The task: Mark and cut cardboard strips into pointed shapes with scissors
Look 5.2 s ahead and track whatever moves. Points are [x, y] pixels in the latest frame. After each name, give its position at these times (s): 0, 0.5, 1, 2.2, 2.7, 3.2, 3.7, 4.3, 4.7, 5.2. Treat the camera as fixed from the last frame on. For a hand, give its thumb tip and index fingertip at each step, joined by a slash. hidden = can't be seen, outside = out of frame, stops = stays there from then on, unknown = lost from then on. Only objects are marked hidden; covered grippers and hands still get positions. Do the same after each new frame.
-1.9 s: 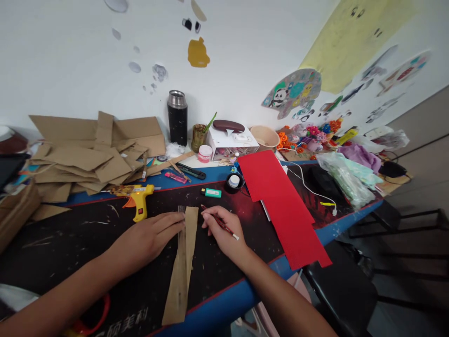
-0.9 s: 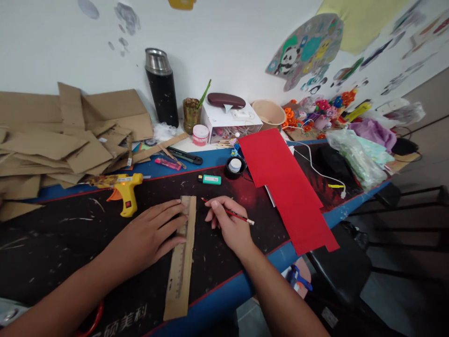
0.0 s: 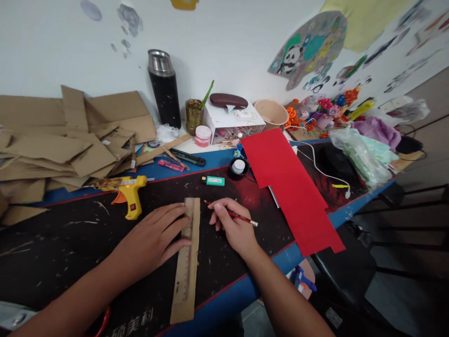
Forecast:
red pencil: [232, 213] [232, 215] [228, 219] [225, 221] [225, 220] [225, 220] [225, 221] [226, 220] [226, 220] [235, 214]
right hand: [214, 202]/[208, 210] [217, 202]/[205, 214] [212, 207]/[201, 223] [208, 210]/[199, 226] [208, 209]/[200, 226] [208, 209]/[201, 226] [208, 210]/[200, 227] [207, 209]/[200, 226] [209, 209]/[201, 226] [221, 200]/[210, 217]

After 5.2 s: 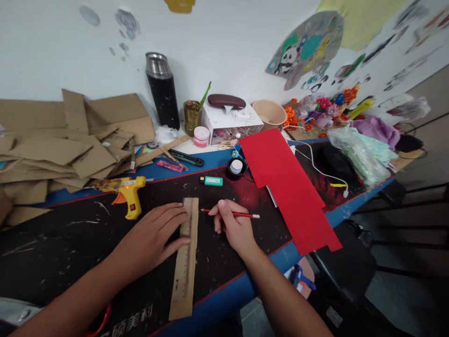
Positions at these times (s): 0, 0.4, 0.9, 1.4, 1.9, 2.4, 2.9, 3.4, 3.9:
red pencil: [232, 213] [230, 215] [232, 216] [228, 228] [227, 231] [216, 227] [224, 222] [214, 228] [216, 222]
clear plastic ruler: [183, 248] [184, 250] [198, 244] [196, 238] [188, 230] [176, 236] [195, 219] [196, 212] [197, 211]
long cardboard strip: [186, 257] [186, 258] [199, 254] [202, 252] [201, 251] [182, 246] [183, 245] [182, 246] [169, 260]
left hand: [189, 237]/[191, 220] [179, 236]/[193, 226] [193, 242]/[200, 225] [200, 253]/[204, 220] [201, 318]/[219, 267] [180, 270]/[192, 242] [205, 248]/[204, 225] [195, 245]/[200, 220] [181, 237]/[187, 216]
right hand: [218, 200]/[208, 216] [216, 202]/[205, 216] [217, 203]/[207, 217] [209, 222]/[205, 230] [211, 223]/[205, 223] [199, 222]/[192, 222] [206, 216]/[200, 216] [196, 232]/[193, 218] [210, 216]/[198, 212]

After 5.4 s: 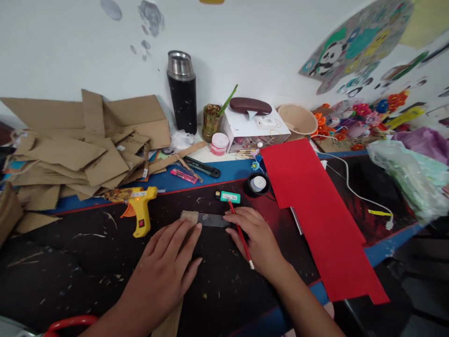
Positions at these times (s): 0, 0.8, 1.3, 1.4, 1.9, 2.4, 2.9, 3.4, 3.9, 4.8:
red pencil: [241, 235] [243, 234] [252, 236] [256, 238] [231, 220] [228, 216] [228, 215] [228, 218] [227, 221] [224, 221]
clear plastic ruler: [214, 221] [213, 220] [216, 220] [217, 220] [211, 220] [208, 222] stops
right hand: [228, 226]/[221, 220] [229, 224]/[222, 219] [238, 221]/[228, 218] [239, 222]/[229, 219] [209, 210]/[201, 213] [210, 204]/[199, 217] [211, 203]/[203, 211] [211, 205]/[201, 217] [208, 207]/[200, 220] [205, 208]/[197, 221]

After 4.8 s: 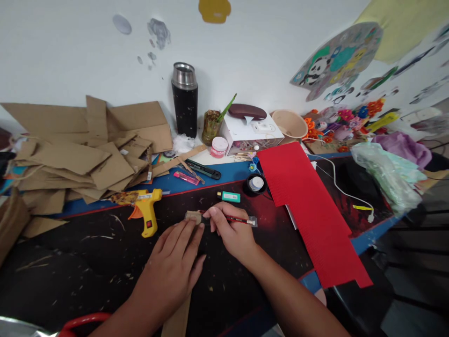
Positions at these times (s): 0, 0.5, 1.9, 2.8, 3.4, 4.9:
red pencil: [228, 218] [227, 218] [225, 215] [225, 216] [225, 216] [229, 251]
clear plastic ruler: [208, 220] [208, 220] [206, 221] [207, 221] [207, 221] [211, 243]
left hand: [200, 249]/[204, 228] [199, 249]/[203, 228] [200, 249]/[204, 228] [200, 249]/[203, 228] [201, 248]/[203, 227] [200, 253]/[204, 237]
right hand: [210, 207]/[202, 220] [209, 206]/[202, 220] [206, 204]/[201, 219] [206, 205]/[202, 219] [207, 206]/[202, 219] [214, 254]/[212, 240]

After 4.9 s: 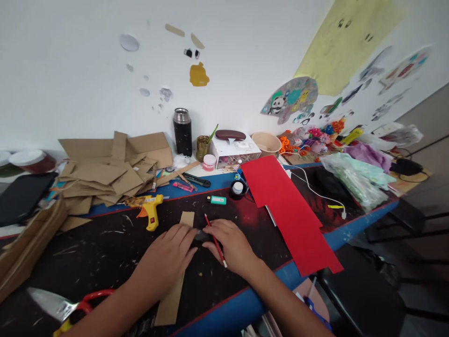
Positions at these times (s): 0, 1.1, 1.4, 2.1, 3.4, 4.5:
red pencil: [215, 241] [214, 248] [213, 246] [216, 242] [222, 238] [210, 221]
long cardboard strip: [177, 268] [191, 265] stops
left hand: [192, 244]/[196, 232] [189, 277]/[195, 260] [196, 259]/[201, 241] stops
right hand: [203, 243]/[201, 232] [206, 243]/[196, 238] [206, 243]/[195, 236] [207, 239]/[201, 233] [211, 233]/[204, 229] [194, 217]/[197, 235]

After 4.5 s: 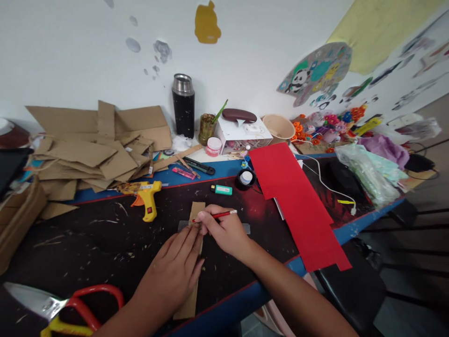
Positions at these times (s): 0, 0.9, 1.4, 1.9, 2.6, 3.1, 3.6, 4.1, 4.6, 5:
red pencil: [216, 215] [217, 217] [234, 219] [237, 230] [236, 236] [231, 234] [236, 216] [237, 217] [229, 224] [228, 225]
clear plastic ruler: [209, 227] [211, 229] [213, 228] [212, 238] [211, 238] [208, 264] [220, 250] [209, 254] [216, 264] [203, 269]
long cardboard strip: [192, 259] [192, 259] [192, 259] [191, 260] [190, 260] [191, 258] [203, 239] [201, 241] [206, 240] [198, 237]
left hand: [199, 254]/[204, 233] [199, 254]/[204, 232] [199, 254]/[204, 233] [199, 254]/[203, 240] [203, 271]/[204, 241] [179, 319]/[204, 271] [207, 296]/[218, 250] [201, 262]/[213, 245] [209, 260]/[222, 250] [203, 265]/[210, 253]
right hand: [198, 211]/[200, 229] [200, 212]/[203, 230] [220, 211]/[219, 227] [222, 222]/[217, 230] [222, 229]/[217, 231] [220, 229]/[210, 229] [222, 210]/[216, 212] [224, 211]/[217, 213] [216, 218]/[208, 220] [213, 221]/[206, 222]

